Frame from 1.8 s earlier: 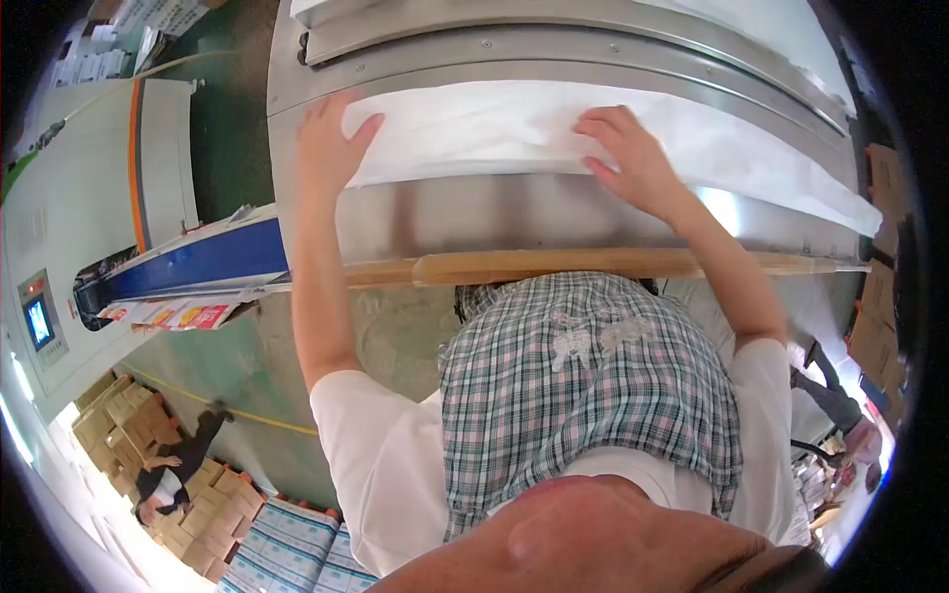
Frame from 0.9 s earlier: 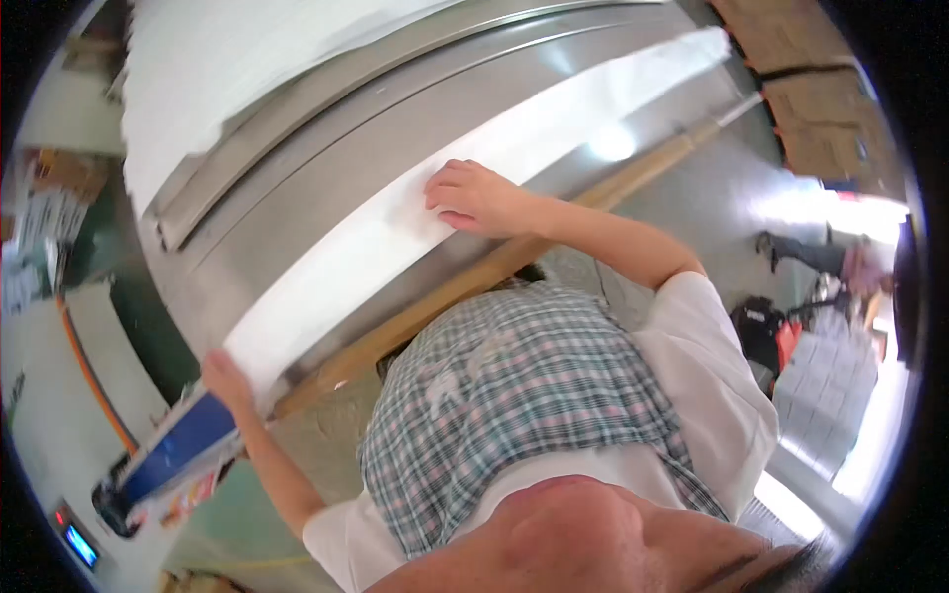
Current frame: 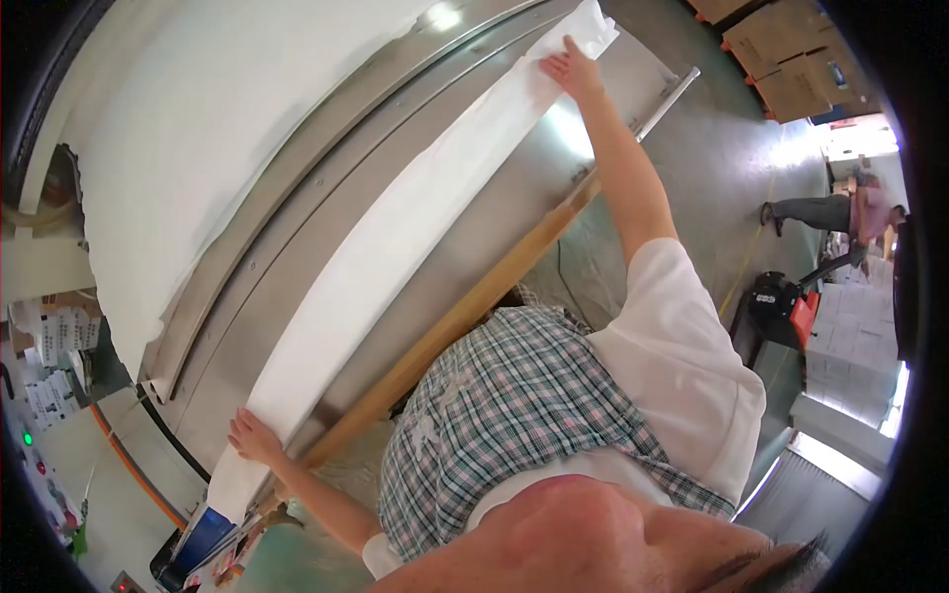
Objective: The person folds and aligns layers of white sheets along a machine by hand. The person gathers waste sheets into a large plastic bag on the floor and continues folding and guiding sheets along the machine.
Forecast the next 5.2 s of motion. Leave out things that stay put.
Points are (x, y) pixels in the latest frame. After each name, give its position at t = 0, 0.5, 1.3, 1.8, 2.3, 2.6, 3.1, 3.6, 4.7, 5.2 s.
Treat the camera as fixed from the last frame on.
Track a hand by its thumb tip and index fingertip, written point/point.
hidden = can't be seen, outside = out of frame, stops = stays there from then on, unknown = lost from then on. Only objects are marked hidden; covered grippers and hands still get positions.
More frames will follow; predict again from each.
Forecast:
long stack of white folded sheets: (397, 234) (426, 194) (427, 183) (422, 195) (425, 191) (428, 183) (422, 184) (418, 182) (427, 182) (429, 175)
right hand: (562, 39)/(554, 50) (608, 3)/outside (598, 15)/(603, 17) (600, 20)/(600, 19) (590, 14)/(586, 10) (591, 0)/(592, 4) (596, 10)/(596, 8) (585, 8)/(589, 13) (613, 21)/(612, 26) outside

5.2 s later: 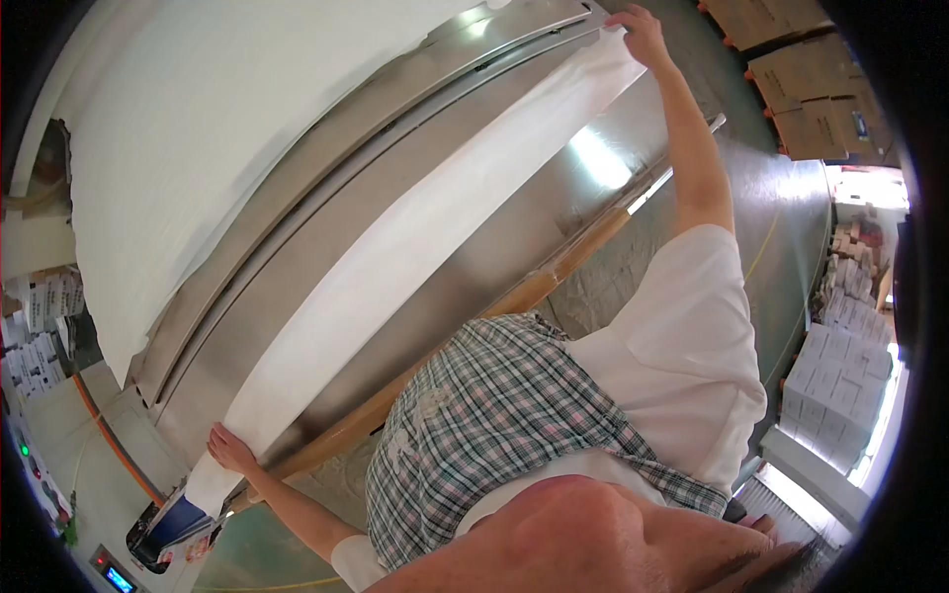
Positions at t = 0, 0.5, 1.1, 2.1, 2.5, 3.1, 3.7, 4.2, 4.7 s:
long stack of white folded sheets: (412, 237) (412, 232) (418, 227) (396, 261) (365, 283) (323, 327) (352, 350) (281, 429) (260, 438)
left hand: (218, 426)/(215, 426) (217, 427)/(213, 427) (219, 426)/(215, 423) (330, 338)/(317, 325) (356, 324)/(350, 311) (366, 343)/(355, 337) (293, 385)/(282, 385) (199, 506)/(202, 503) (192, 491)/(197, 491)
right hand: (624, 29)/(613, 22) (614, 37)/(617, 39) (615, 37)/(628, 37) (572, 33)/(580, 30) (577, 32)/(586, 29) (581, 34)/(587, 28) (641, 77)/(651, 70) (597, 135)/(616, 118) (539, 188)/(559, 180)

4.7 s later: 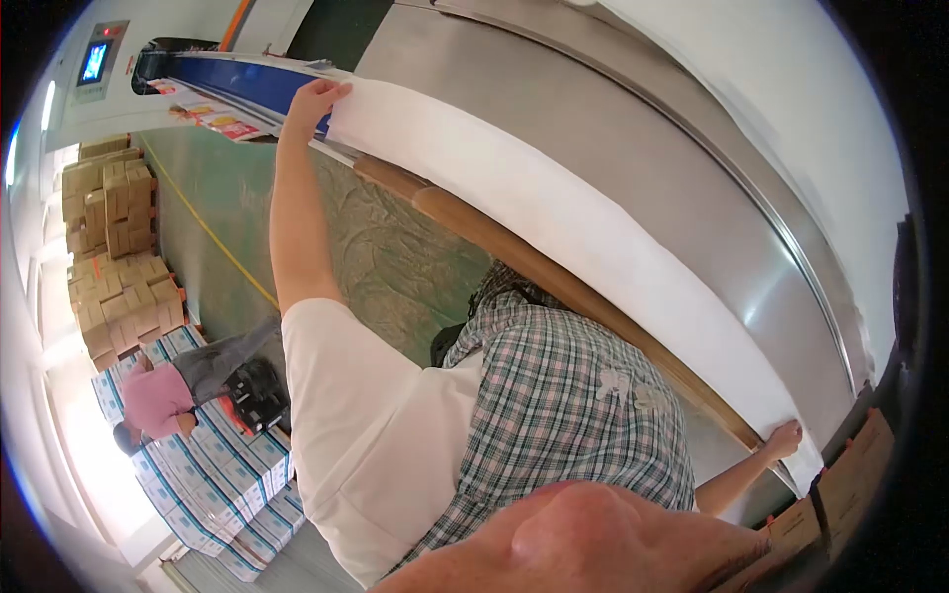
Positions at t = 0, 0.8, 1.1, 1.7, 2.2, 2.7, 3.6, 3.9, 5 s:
long stack of white folded sheets: (556, 208) (533, 193) (630, 260) (651, 297) (723, 352) (729, 343) (730, 342) (716, 331) (663, 277)
left hand: (346, 87)/(343, 93) (361, 81)/(350, 87) (388, 94)/(380, 66) (365, 83)/(360, 64) (591, 191)/(572, 159) (586, 189)/(562, 160) (591, 191)/(569, 166) (586, 186)/(566, 161) (756, 375)/(759, 341)
right hand: (797, 420)/(796, 427) (797, 421)/(796, 426) (786, 423)/(786, 428) (787, 434)/(794, 428) (809, 471)/(811, 471) (834, 473)/(839, 471) (812, 458)/(811, 458) (815, 440)/(821, 438) (778, 411)/(770, 375)

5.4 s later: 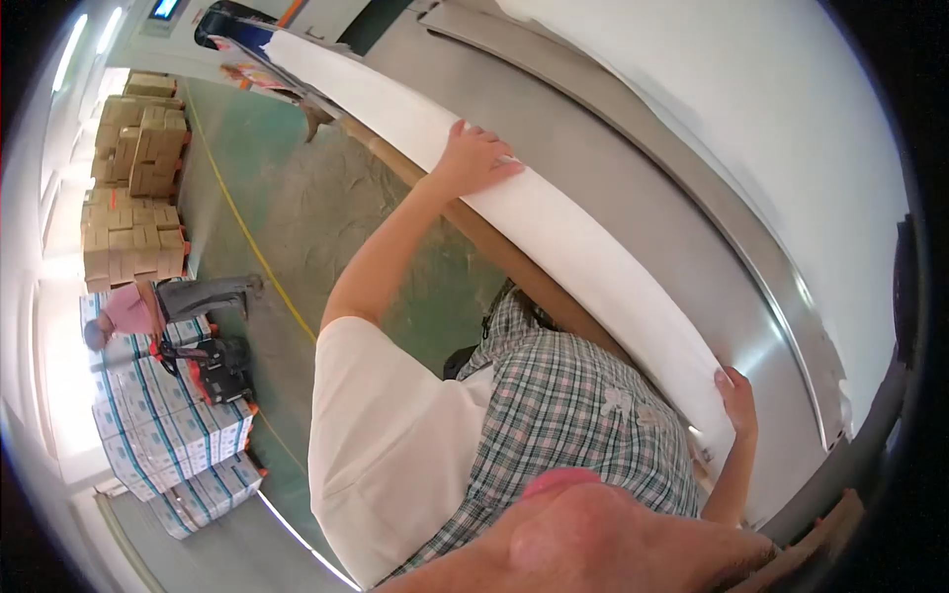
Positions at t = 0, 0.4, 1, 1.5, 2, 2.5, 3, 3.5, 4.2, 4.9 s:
long stack of white folded sheets: (474, 170) (403, 123) (317, 71) outside outside outside outside hidden hidden hidden
long stack of white folded sheets: hidden hidden hidden (592, 36) (585, 31) (579, 31) (622, 63) (730, 156) (762, 196) (718, 183)
left hand: (513, 167)/(504, 157) (462, 125)/(454, 113) (424, 140)/(443, 101) outside outside (523, 7)/outside (513, 42)/(530, 4) (522, 26)/outside (525, 10)/outside outside
right hand: (717, 373)/(715, 373) (659, 299)/(655, 313) (459, 127)/(471, 137) (638, 128)/(616, 140) (631, 125)/(608, 139) (618, 122)/(598, 138) (532, 4)/(544, 9) (760, 151)/(767, 148) (840, 389)/(856, 368) (845, 483)/(860, 473)

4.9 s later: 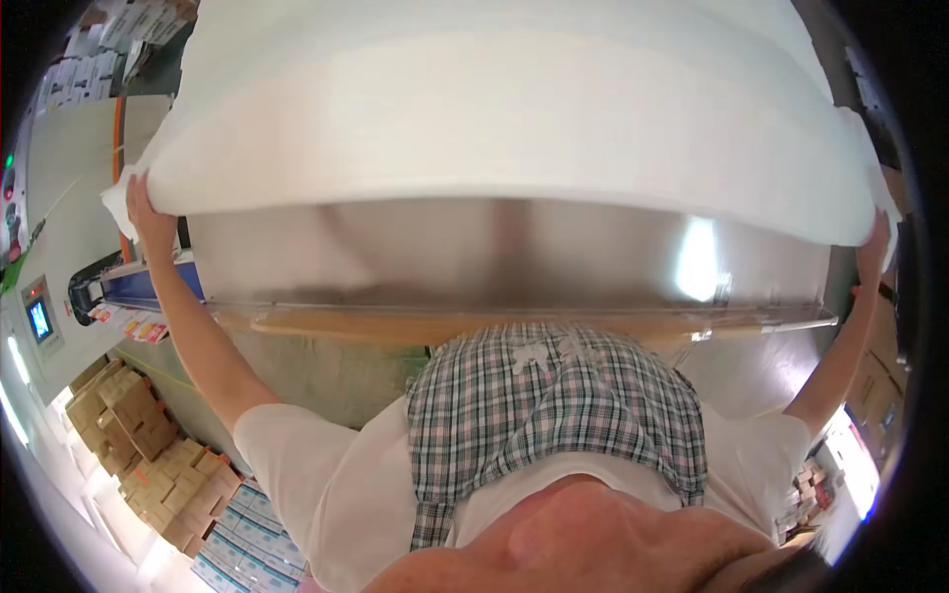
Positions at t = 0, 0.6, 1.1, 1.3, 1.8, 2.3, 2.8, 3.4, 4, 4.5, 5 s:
long stack of white folded sheets: (512, 133) (518, 282) (516, 206) (516, 208) (469, 184) (425, 179) (389, 188) (451, 195) (486, 200) (542, 195) (571, 204)
left hand: (166, 191)/(148, 170) (240, 299)/(229, 273) (244, 214)/(258, 194) (253, 213)/(261, 191) (400, 253)/(390, 228) (259, 241)/(242, 221) (219, 239)/(203, 229) (265, 185)/(262, 186) (228, 244)/(227, 238) (260, 235)/(249, 230) (310, 228)/(295, 219)
right hand: (871, 221)/(878, 203) (792, 301)/(796, 277) (811, 245)/(795, 220) (814, 233)/(806, 215) (570, 213)/(541, 161) (338, 235)/(341, 211) (293, 259)/(281, 262) (333, 256)/(317, 244) (647, 236)/(643, 215) (769, 258)/(773, 252) (821, 244)/(819, 240)

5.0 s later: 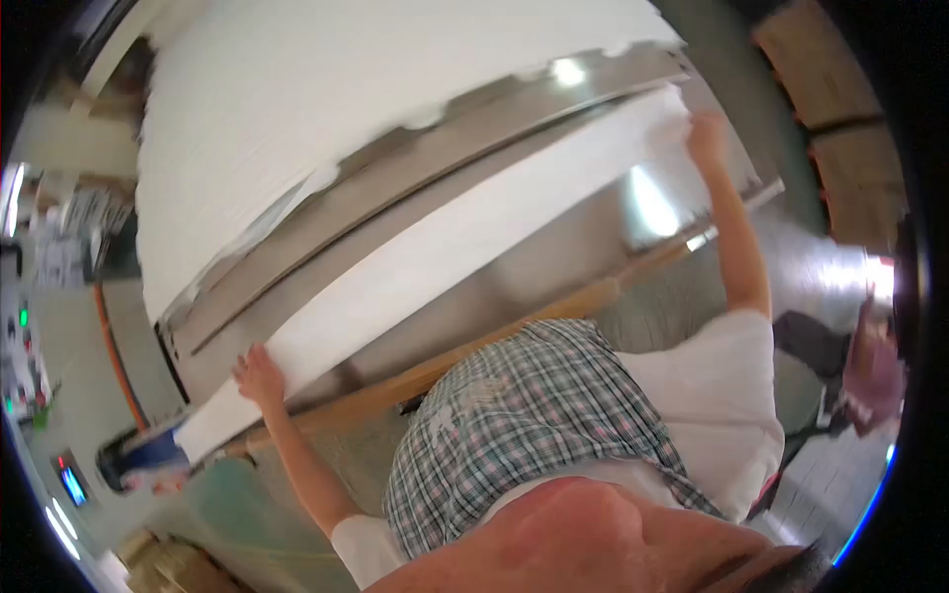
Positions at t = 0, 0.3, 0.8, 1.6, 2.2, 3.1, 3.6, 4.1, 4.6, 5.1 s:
long stack of white folded sheets: (437, 249) (349, 314) (351, 293) (366, 337) (261, 408) (114, 446) stops
long stack of white folded sheets: hidden hidden hidden hidden hidden (208, 220) (230, 214) (249, 213) (264, 210) (309, 172)
right hand: (697, 127)/(694, 125) (656, 105)/(663, 93) (656, 96)/(654, 93) (580, 160)/(569, 149) (406, 327)/(414, 310) (256, 260)/(264, 278) (254, 268)/(263, 282) (256, 276)/(268, 296) (163, 289)/(168, 279) (277, 153)/(294, 144)

